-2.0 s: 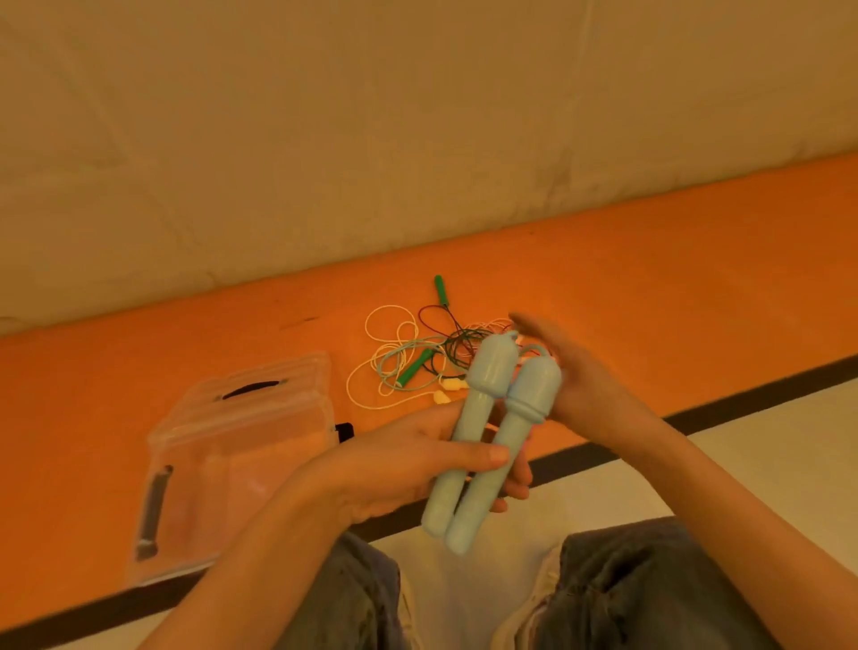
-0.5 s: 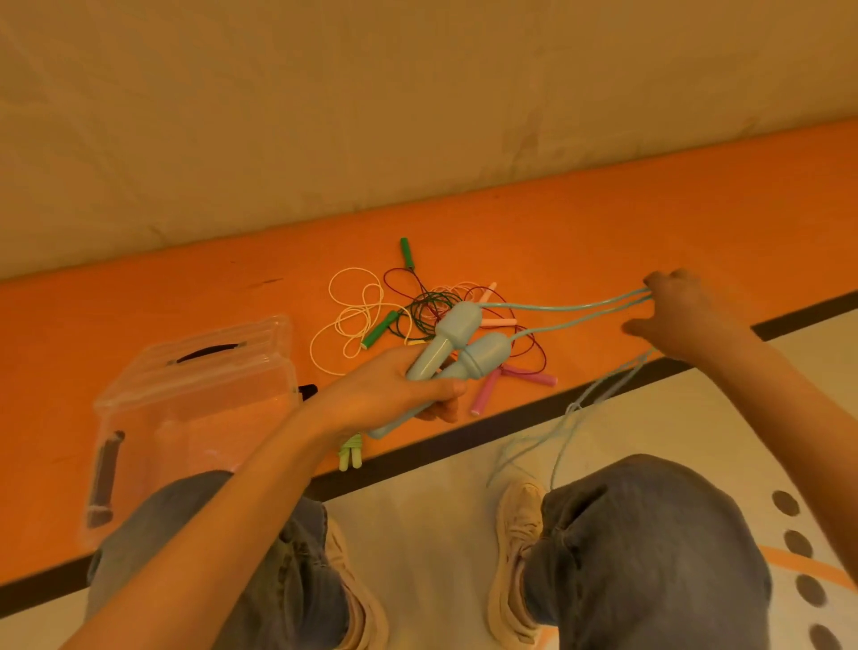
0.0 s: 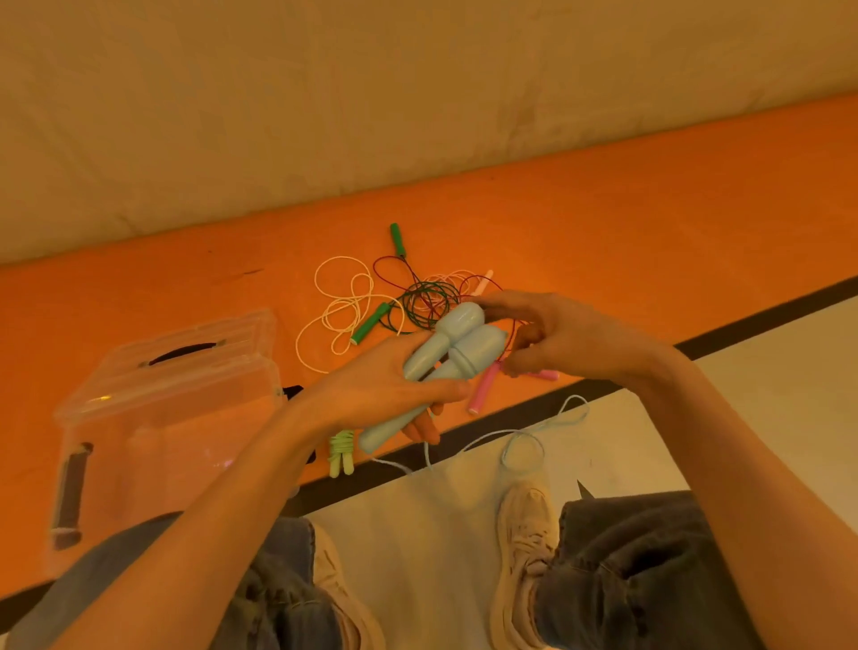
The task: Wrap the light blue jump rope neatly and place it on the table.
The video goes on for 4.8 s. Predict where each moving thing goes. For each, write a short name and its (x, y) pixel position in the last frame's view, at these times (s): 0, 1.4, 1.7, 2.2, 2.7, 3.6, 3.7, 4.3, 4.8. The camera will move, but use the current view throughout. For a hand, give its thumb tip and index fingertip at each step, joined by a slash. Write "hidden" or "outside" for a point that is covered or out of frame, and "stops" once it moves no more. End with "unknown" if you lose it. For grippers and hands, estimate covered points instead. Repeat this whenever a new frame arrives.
light blue jump rope: (432, 375) (455, 354) (443, 342) (446, 340) (443, 336) (456, 340) (454, 338) (467, 326) (455, 344)
left hand: (471, 387)/(462, 363) (477, 363)/(448, 327) (487, 353)/(436, 322) (483, 355)/(454, 320) (487, 347)/(454, 315) (494, 353)/(470, 328) (492, 353)/(469, 324) (500, 340)/(484, 320) (495, 363)/(473, 318)
right hand: (502, 367)/(464, 306) (510, 347)/(499, 304) (515, 310)/(509, 304) (511, 307)/(499, 288) (521, 296)/(504, 277) (522, 316)/(515, 300) (519, 323)/(507, 302) (533, 284)/(514, 284) (530, 314)/(520, 312)

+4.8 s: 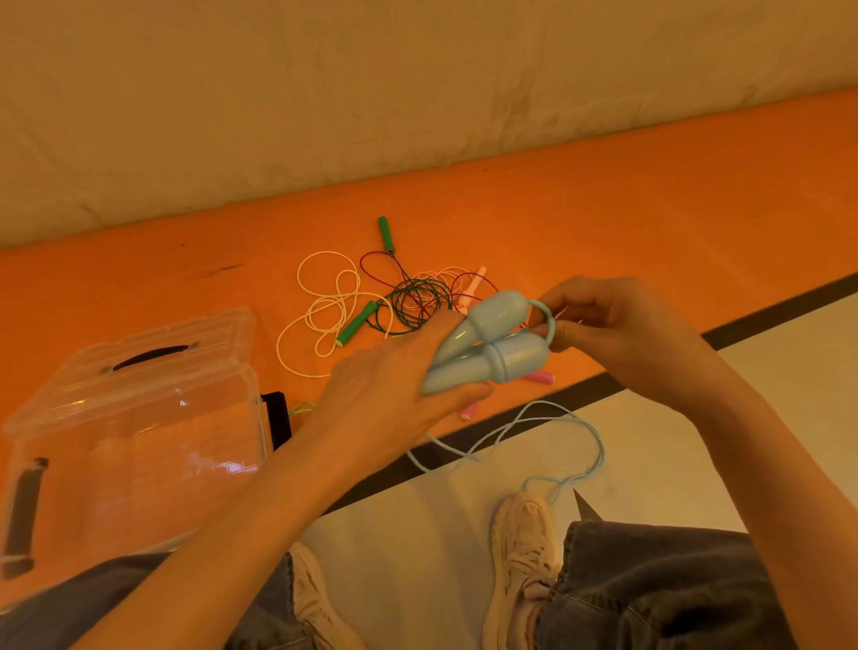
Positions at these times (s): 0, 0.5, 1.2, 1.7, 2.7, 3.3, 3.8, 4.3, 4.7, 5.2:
light blue jump rope: (450, 362) (458, 365) (467, 345) (476, 331) (476, 329) (473, 301) (421, 289) (447, 321) (477, 384) (485, 406)
left hand: (497, 386)/(471, 331) (510, 384)/(459, 344) (500, 370)/(477, 319) (490, 353)/(486, 309) (480, 365)/(477, 316) (485, 330)/(480, 302) (446, 311)/(438, 263) (453, 328)/(457, 292) (489, 357)/(493, 352) (519, 420)/(503, 370)
right hand: (536, 327)/(525, 324) (532, 306)/(518, 296) (551, 279)/(539, 273) (559, 267)/(542, 261) (561, 262)/(544, 260) (551, 292)/(523, 293) (454, 398)/(434, 408) (490, 384)/(479, 367) (527, 320)/(513, 316) (513, 322)/(505, 314)

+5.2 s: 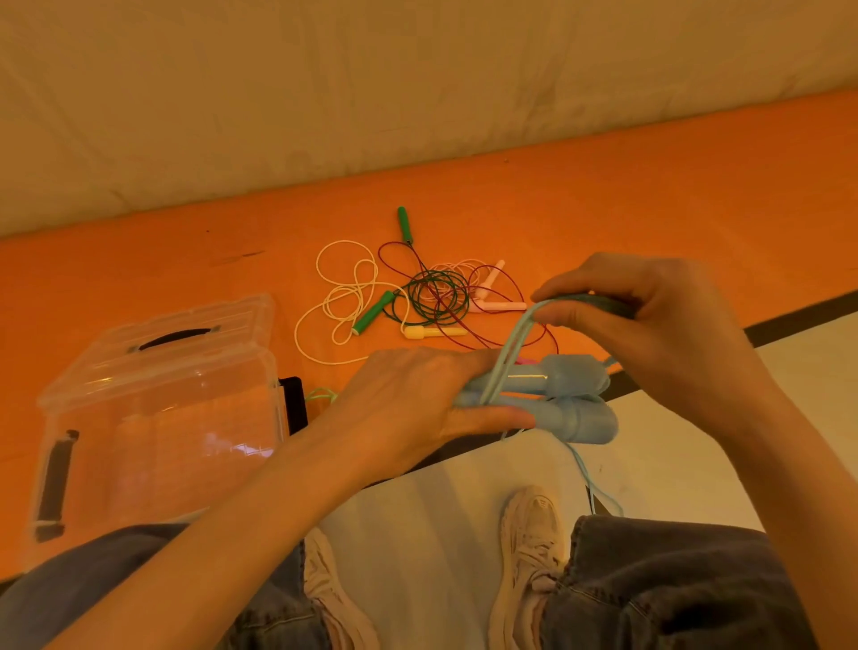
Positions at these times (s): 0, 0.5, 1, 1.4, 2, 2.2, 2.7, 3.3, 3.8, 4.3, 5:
light blue jump rope: (503, 394) (505, 420) (531, 449) (539, 438) (501, 323) (472, 301) (448, 299) (444, 310) (443, 324) (460, 366) (492, 412)
left hand: (537, 410)/(522, 360) (533, 426)/(516, 305) (552, 508)/(562, 401) (563, 493)/(565, 385) (537, 385)/(503, 289) (510, 342)/(470, 268) (491, 333)/(440, 267) (472, 347)/(428, 264) (455, 364)/(427, 301) (468, 389)/(444, 312) (496, 443)/(498, 371)
right hand: (535, 310)/(527, 303) (537, 324)/(542, 306) (520, 342)/(521, 331) (542, 353)/(522, 345) (519, 336)/(537, 357) (486, 351)/(479, 361) (460, 357)/(444, 388) (493, 344)/(487, 381) (477, 374)/(464, 386) (510, 303)/(504, 294) (502, 325)/(501, 309)

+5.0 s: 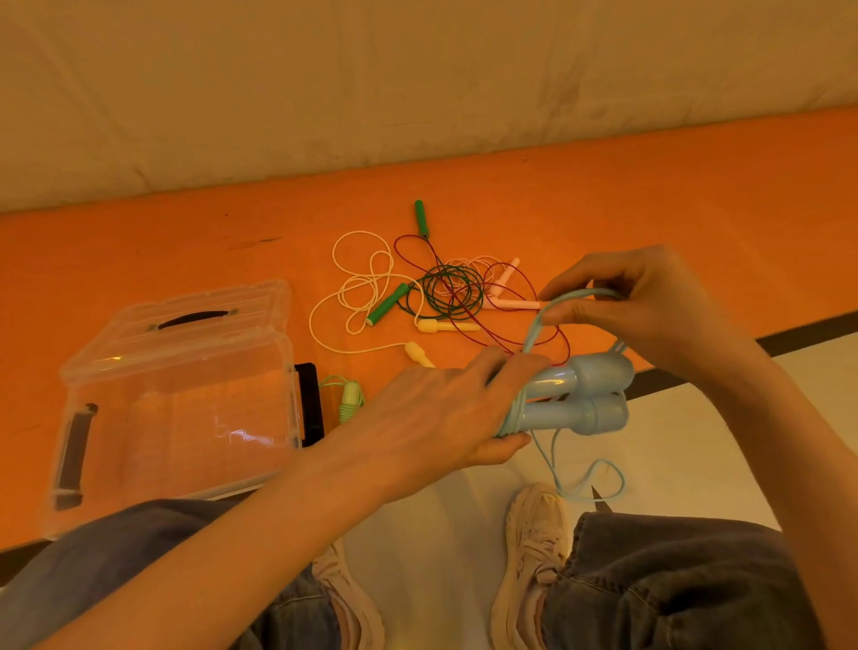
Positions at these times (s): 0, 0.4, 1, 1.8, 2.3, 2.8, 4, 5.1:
light blue jump rope: (523, 403) (529, 415) (551, 404) (487, 289) (490, 305) (489, 319) (529, 403) (498, 316)
left hand: (527, 433)/(528, 364) (530, 449)/(558, 376) (551, 445)/(554, 354) (502, 327)/(469, 264) (498, 348)/(486, 245) (497, 359)/(477, 293) (523, 436)/(537, 359) (507, 349)/(499, 272)
right hand: (537, 318)/(536, 303) (577, 294)/(573, 285) (553, 320)/(546, 319) (537, 373)/(521, 390) (547, 352)/(539, 389) (522, 356)/(502, 383) (537, 320)/(537, 306) (525, 361)/(513, 353)

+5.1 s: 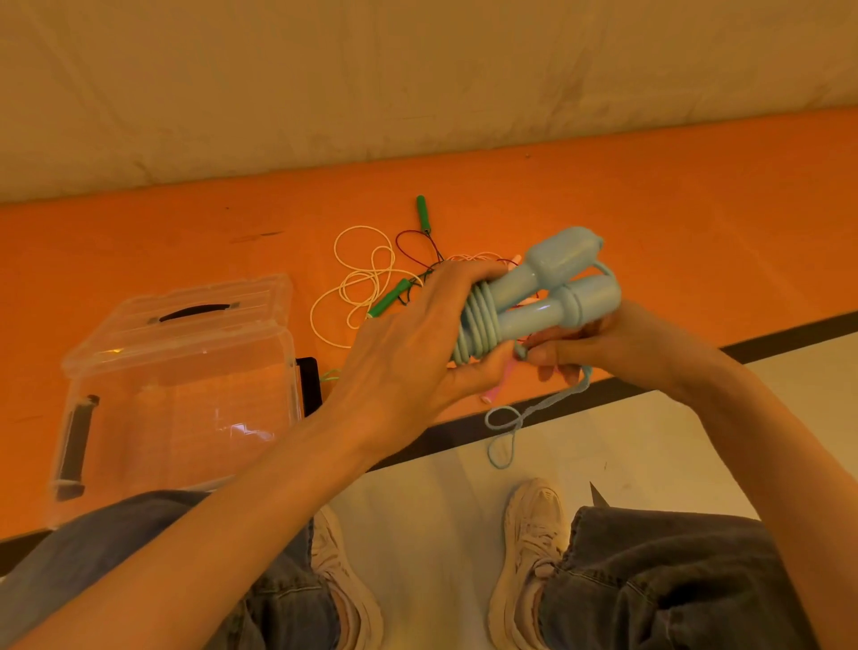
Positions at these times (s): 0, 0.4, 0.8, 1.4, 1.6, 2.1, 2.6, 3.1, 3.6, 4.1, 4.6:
light blue jump rope: (503, 311) (478, 285) (486, 296) (470, 303) (473, 319) (517, 387) (530, 389) (521, 338) (474, 295) (469, 290) (465, 293)
left hand: (512, 344)/(505, 268) (494, 315)/(476, 247) (499, 334)/(477, 250) (476, 325)/(459, 267) (474, 338)/(469, 290) (521, 414)/(542, 300) (538, 426)/(552, 343) (546, 373)/(530, 289) (501, 326)/(474, 260) (492, 327)/(467, 265) (498, 328)/(461, 268)
right hand: (529, 356)/(517, 348) (529, 334)/(503, 361) (527, 332)/(505, 367) (565, 349)/(554, 313) (596, 314)/(591, 290) (549, 283)/(558, 269) (546, 295)/(546, 284) (574, 299)/(573, 296) (507, 364)/(497, 367) (535, 345)/(517, 352) (522, 345)/(488, 343)

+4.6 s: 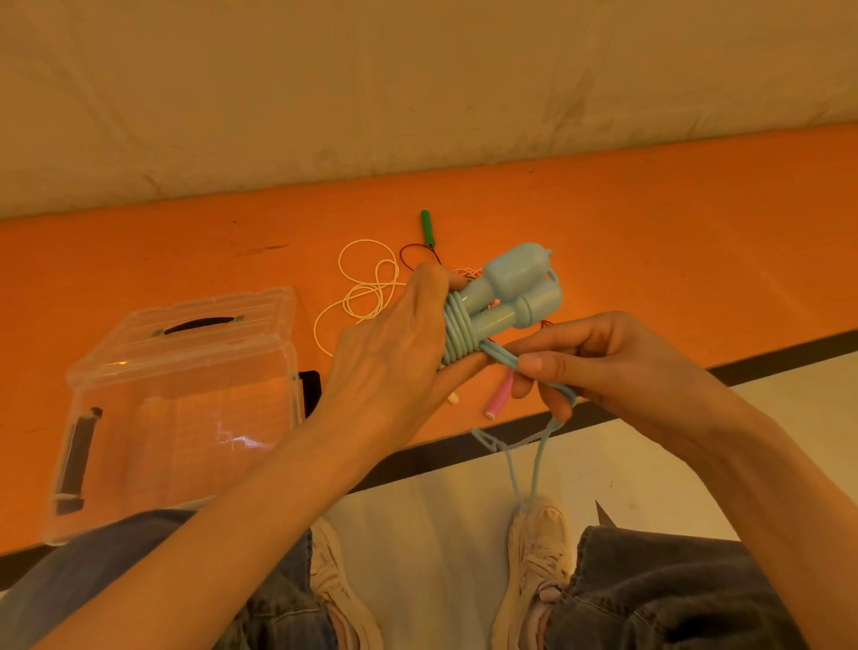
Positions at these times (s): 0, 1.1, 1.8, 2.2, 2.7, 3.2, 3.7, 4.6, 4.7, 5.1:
light blue jump rope: (468, 314) (503, 389) (514, 375) (457, 298) (456, 308) (463, 320) (443, 325) (504, 408) (506, 403) (514, 398)
left hand: (502, 349)/(464, 288) (521, 413)/(502, 368) (536, 399)/(524, 334) (488, 302)/(471, 256) (482, 320)/(472, 270) (487, 350)/(469, 276) (469, 348)/(455, 292) (541, 439)/(531, 377) (546, 441)/(536, 324) (546, 428)/(555, 345)
right hand: (525, 367)/(491, 364) (541, 290)/(541, 288) (537, 324)/(527, 310) (517, 365)/(505, 367) (511, 368)/(492, 378) (497, 367)/(488, 384) (599, 333)/(575, 322) (564, 276)/(548, 272) (566, 275)/(551, 271) (551, 292)/(540, 298)

